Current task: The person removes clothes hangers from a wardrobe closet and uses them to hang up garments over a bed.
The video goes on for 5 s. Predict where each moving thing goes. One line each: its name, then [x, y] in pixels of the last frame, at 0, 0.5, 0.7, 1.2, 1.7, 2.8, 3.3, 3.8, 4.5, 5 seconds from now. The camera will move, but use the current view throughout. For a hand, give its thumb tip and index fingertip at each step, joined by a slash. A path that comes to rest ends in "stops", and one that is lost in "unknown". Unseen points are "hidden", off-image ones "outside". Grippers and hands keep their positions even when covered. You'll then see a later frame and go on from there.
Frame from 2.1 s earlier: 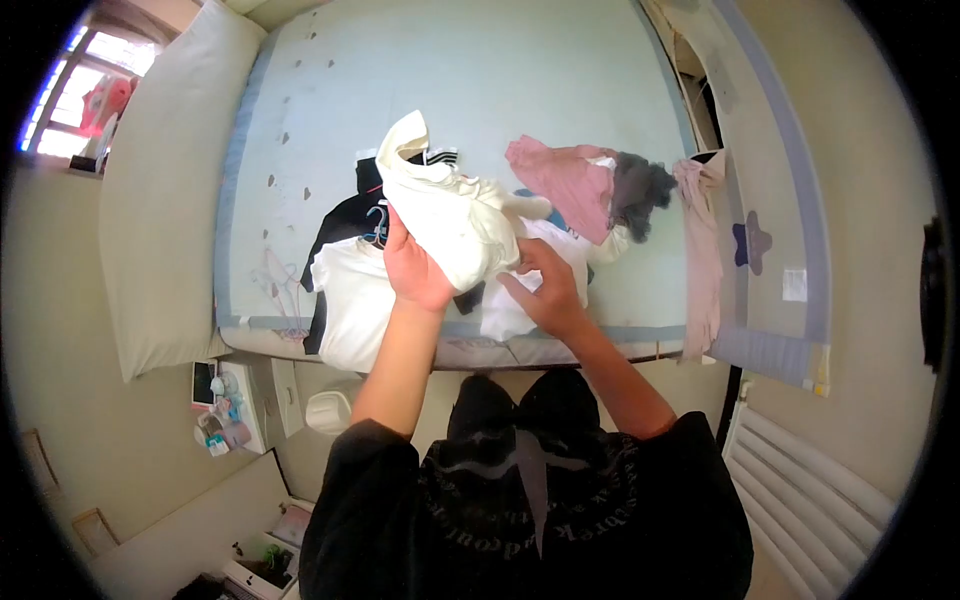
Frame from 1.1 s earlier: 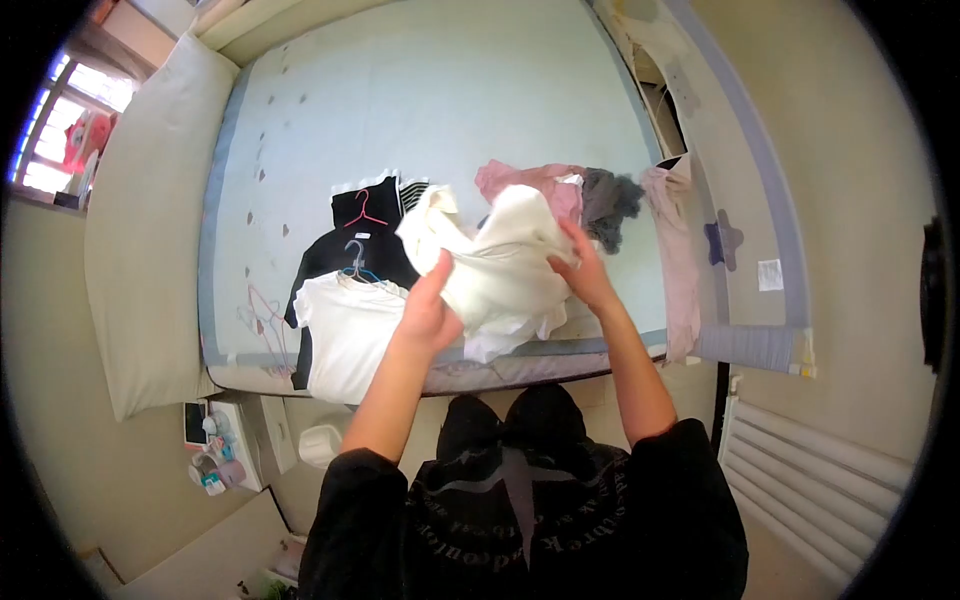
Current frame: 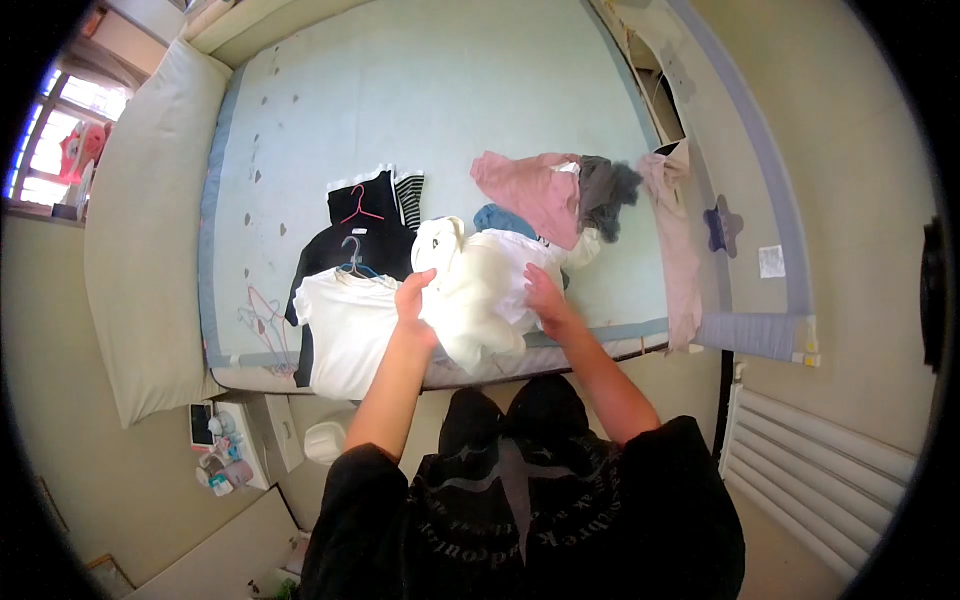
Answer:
cream white T-shirt with small black lettering: [475, 292] [500, 284] [534, 289] [549, 266] [557, 280] [599, 309] [604, 239] [579, 242] [595, 251] [598, 263]
left hand: [425, 274]/[458, 254] [426, 257]/[438, 257] [478, 279]/[480, 262] [548, 285]/[548, 271] [552, 294]/[552, 287] [563, 283]/[572, 273] [595, 236]/[633, 229] [559, 194]/[598, 198] [576, 259]/[579, 263] [501, 227]/[517, 228]
right hand: [523, 290]/[525, 267] [572, 267]/[554, 264] [569, 259]/[557, 258] [558, 283]/[546, 256] [558, 285]/[564, 263] [656, 263]/[649, 256] [600, 294]/[613, 254] [590, 260]/[590, 236] [611, 260]/[600, 255] [718, 267]/[704, 259]

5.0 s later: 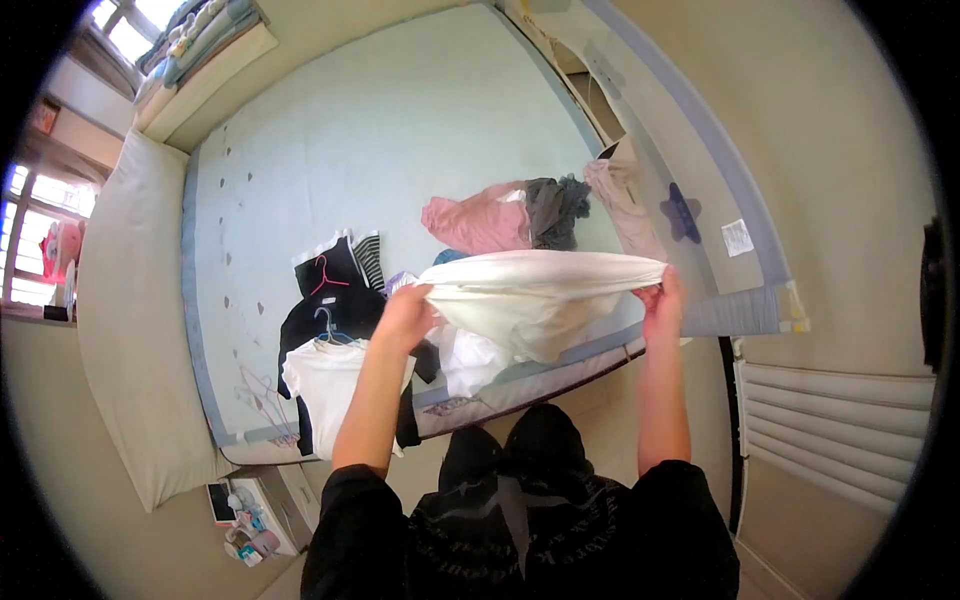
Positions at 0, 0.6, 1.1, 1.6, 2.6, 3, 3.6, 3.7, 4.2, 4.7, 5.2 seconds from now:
cream white T-shirt with small black lettering: [537, 297] [485, 301] [484, 320] [489, 348] [439, 356] [419, 346] [385, 357] [386, 358] [379, 359] [412, 352] [393, 354]
left hand: [434, 284]/[452, 280] [450, 273]/[491, 264] [400, 302]/[408, 300] [475, 343]/[478, 317] [395, 356]/[391, 333] [401, 351]/[431, 343] [356, 360]/[376, 329] [351, 349]/[363, 323] [332, 342]/[363, 319] [401, 371]/[396, 321] [357, 344]/[345, 315]
right hand: [668, 267]/[652, 263] [517, 313]/[522, 292] [562, 283]/[553, 277] [496, 344]/[494, 341] [476, 314]/[485, 307] [415, 383]/[410, 372] [443, 370]/[430, 356] [439, 378]/[430, 370] [436, 409]/[419, 403] [410, 377]/[395, 351] [441, 334]/[433, 321]

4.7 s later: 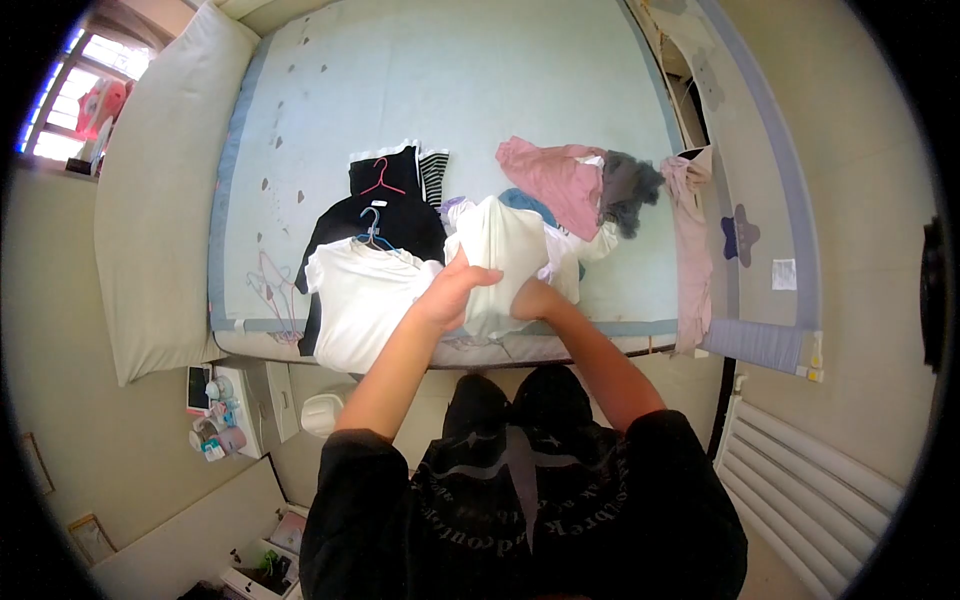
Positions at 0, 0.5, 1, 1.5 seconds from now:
cream white T-shirt with small black lettering: [498, 262] [475, 260] [473, 232] [461, 226]
left hand: [493, 275]/[495, 226] [443, 239]/[433, 207] [431, 225]/[454, 214] [399, 211]/[439, 173]
right hand: [481, 290]/[473, 259] [533, 254]/[527, 239] [590, 228]/[588, 215] [477, 299]/[483, 277]

